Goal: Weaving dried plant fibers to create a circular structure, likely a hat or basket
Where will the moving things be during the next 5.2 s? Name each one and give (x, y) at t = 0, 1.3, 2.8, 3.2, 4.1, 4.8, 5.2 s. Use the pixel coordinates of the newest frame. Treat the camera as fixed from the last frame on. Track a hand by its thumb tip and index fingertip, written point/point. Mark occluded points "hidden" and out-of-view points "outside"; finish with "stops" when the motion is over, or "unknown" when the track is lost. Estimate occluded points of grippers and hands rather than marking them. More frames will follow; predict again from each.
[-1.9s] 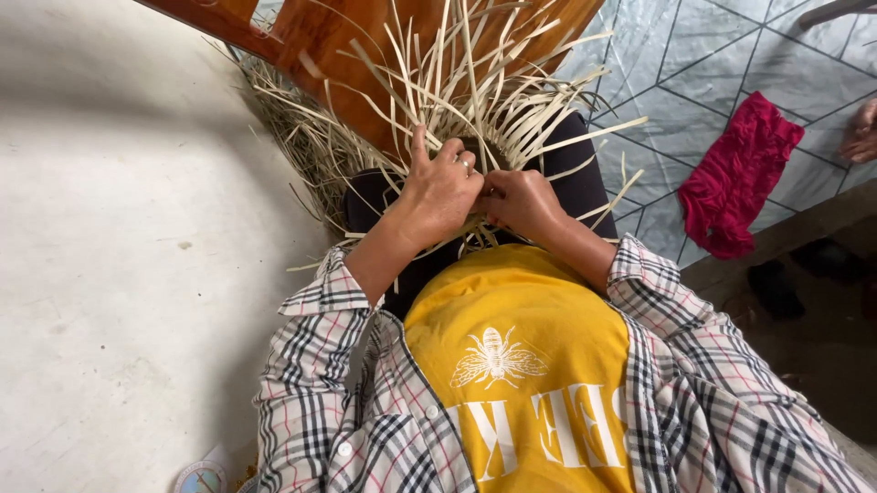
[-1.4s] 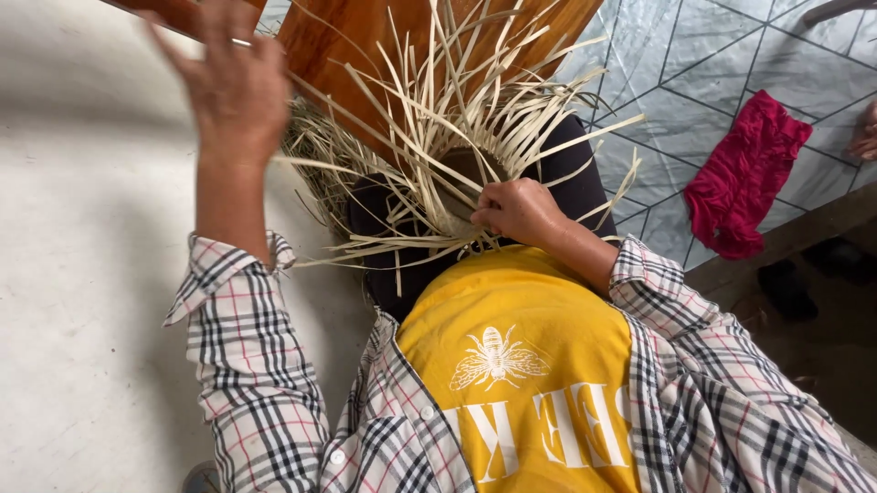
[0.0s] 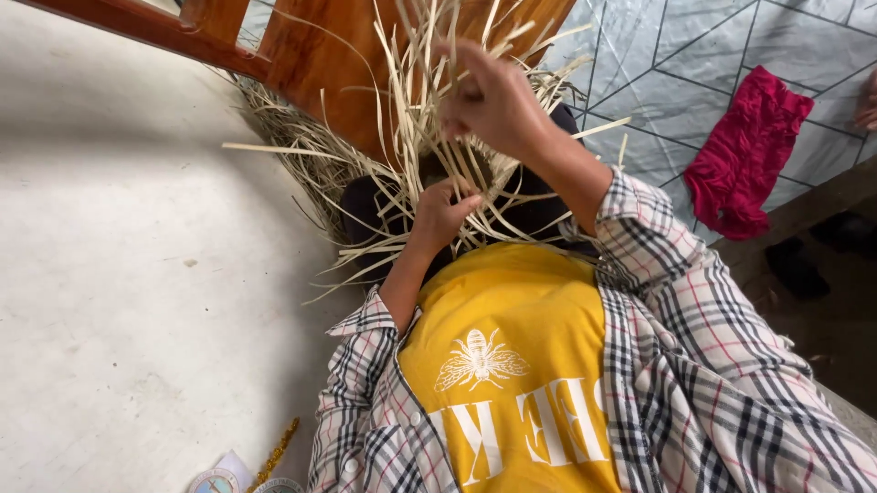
partly woven straw basket: (455, 178) (462, 168) (456, 177) (437, 184) (433, 171) (452, 184) (449, 187)
left hand: (479, 202)/(477, 202) (499, 168)/(470, 200) (446, 213)/(445, 199) (443, 214)/(436, 221) (428, 202)/(422, 207) (416, 223)/(417, 220) (341, 245)/(337, 243)
right hand: (452, 95)/(439, 48) (507, 171)/(506, 161) (496, 160)/(486, 156) (493, 171)/(477, 173) (466, 188)/(472, 182) (477, 197)/(475, 190) (474, 198)/(467, 197)

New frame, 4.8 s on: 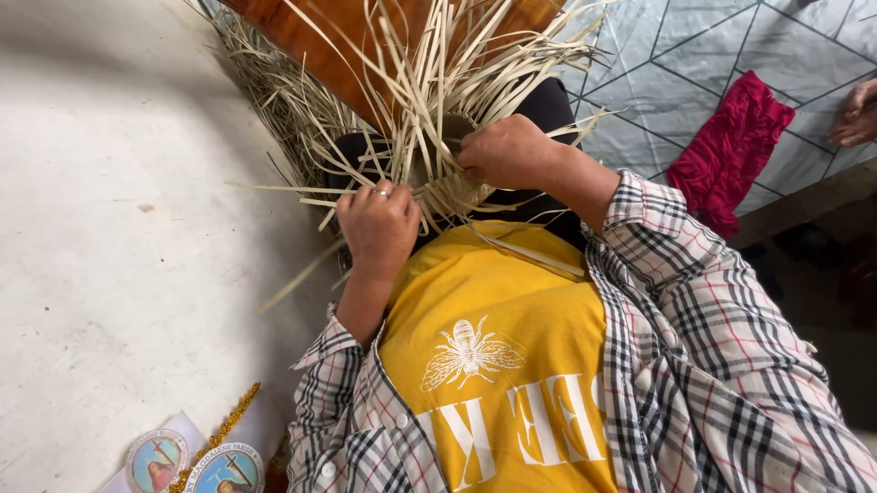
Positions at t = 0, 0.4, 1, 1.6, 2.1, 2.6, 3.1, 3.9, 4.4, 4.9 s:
partly woven straw basket: (445, 159) (441, 161) (454, 157) (453, 168) (456, 169) (474, 159) (477, 155) (471, 152) (464, 158) (463, 163)
left hand: (404, 196)/(405, 193) (318, 212)/(315, 209) (476, 171)/(425, 185) (471, 176)/(460, 189) (474, 177)/(454, 190) (471, 175)/(446, 196) (473, 172)/(479, 166) (478, 162)/(486, 158) (301, 121)/(303, 116) (446, 188)/(440, 181)
right hand: (469, 175)/(468, 168) (467, 176)/(459, 175) (459, 141)/(463, 152) (467, 163)/(477, 157) (427, 152)/(414, 150) (444, 123)/(478, 118) (491, 181)/(492, 172) (491, 168)/(489, 161) (492, 164)/(487, 158) (494, 167)/(478, 163)

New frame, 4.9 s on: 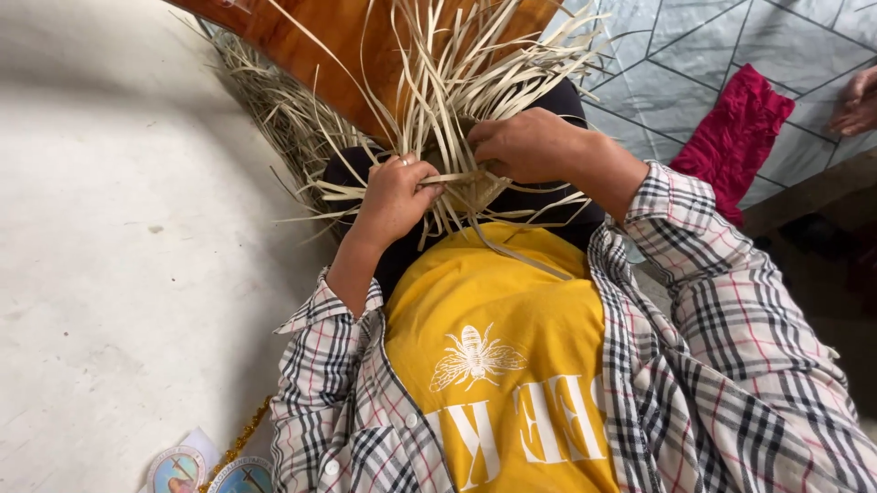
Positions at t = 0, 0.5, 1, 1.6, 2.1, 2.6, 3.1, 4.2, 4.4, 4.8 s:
partly woven straw basket: (458, 164) (458, 168) (461, 171) (452, 159) (453, 160) (453, 164) (462, 152) (456, 156) (468, 161) (478, 157)
left hand: (442, 190)/(436, 183) (428, 203)/(416, 198) (442, 186)/(427, 190) (450, 175)/(451, 185) (465, 196)/(462, 193) (458, 185)/(461, 185) (468, 190)/(464, 204) (472, 186)/(474, 190) (476, 184)/(475, 199) (478, 185)/(478, 191)
right hand: (489, 167)/(473, 163) (482, 179)/(471, 177) (485, 182)/(467, 170) (471, 154)/(450, 104) (468, 132)/(457, 67) (440, 140)/(451, 150) (454, 170)/(448, 173) (458, 176)/(467, 172) (462, 147)/(463, 148) (460, 121)/(450, 123)

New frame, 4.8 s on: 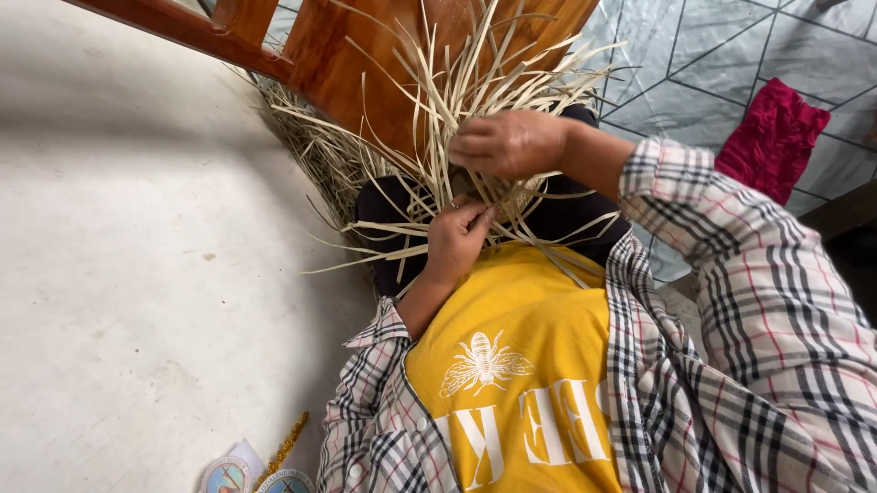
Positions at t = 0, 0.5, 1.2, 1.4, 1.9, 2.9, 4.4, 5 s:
partly woven straw basket: (491, 181) (488, 177) (482, 179) (483, 176) (482, 173) (476, 177) (471, 179) (466, 174)
left hand: (491, 208)/(492, 213) (486, 214)/(486, 218) (488, 214)/(481, 234) (486, 220)/(478, 232) (483, 216)/(487, 209) (481, 203)/(471, 219) (482, 200)/(477, 216) (488, 203)/(485, 212)
right hand: (473, 149)/(464, 151) (474, 17)/(468, 41) (470, 210)/(489, 202) (486, 219)/(515, 222) (512, 201)/(514, 203) (478, 175)/(486, 161) (495, 212)/(501, 213) (471, 198)/(492, 187)

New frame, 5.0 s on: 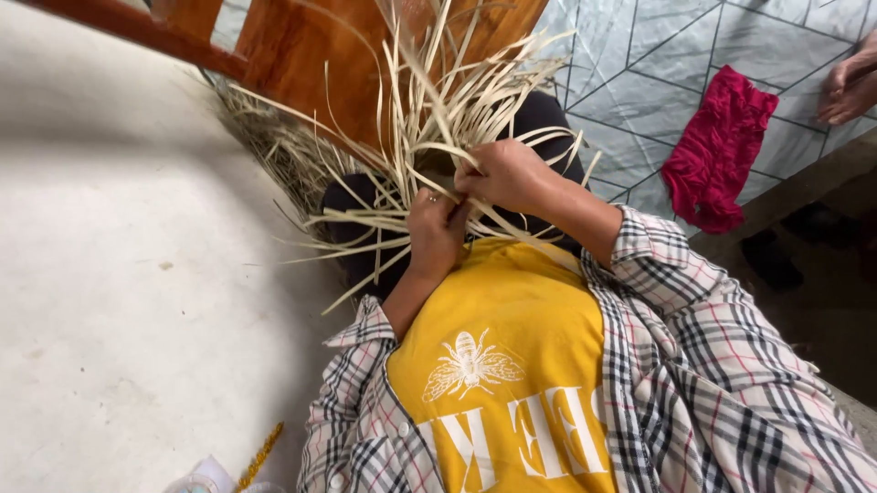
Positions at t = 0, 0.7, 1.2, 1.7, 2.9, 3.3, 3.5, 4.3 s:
partly woven straw basket: (447, 167) (459, 172) (453, 170) (451, 174) (454, 167) (455, 166) (458, 165) (470, 154)
left hand: (471, 195)/(468, 205) (470, 196)/(475, 190) (465, 201)/(466, 196) (473, 189)/(468, 191) (467, 189)/(467, 189) (475, 177)/(475, 187) (481, 179)/(477, 183) (460, 147)/(459, 149)
right hand: (453, 191)/(474, 179) (498, 202)/(501, 193) (464, 186)/(463, 186) (454, 185)/(466, 172) (470, 174)/(476, 176) (483, 183)/(504, 180) (478, 162)/(492, 169) (515, 185)/(530, 167)

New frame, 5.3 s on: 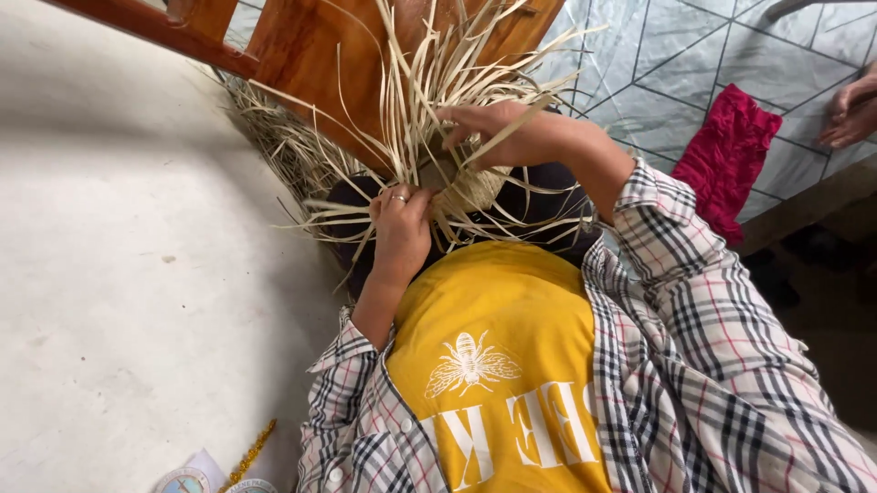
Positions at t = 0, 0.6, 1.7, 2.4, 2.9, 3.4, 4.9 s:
left hand: (431, 199)/(436, 194) (342, 235)/(342, 224) (479, 164)/(467, 178) (438, 214)/(403, 234) (476, 186)/(470, 181) (414, 158)/(416, 159) (385, 180)/(371, 155)
right hand: (477, 169)/(448, 126) (474, 178)/(474, 163) (474, 162)/(479, 159) (473, 165)/(466, 159) (465, 176)/(476, 171) (463, 173)/(477, 169) (476, 169)/(471, 158)

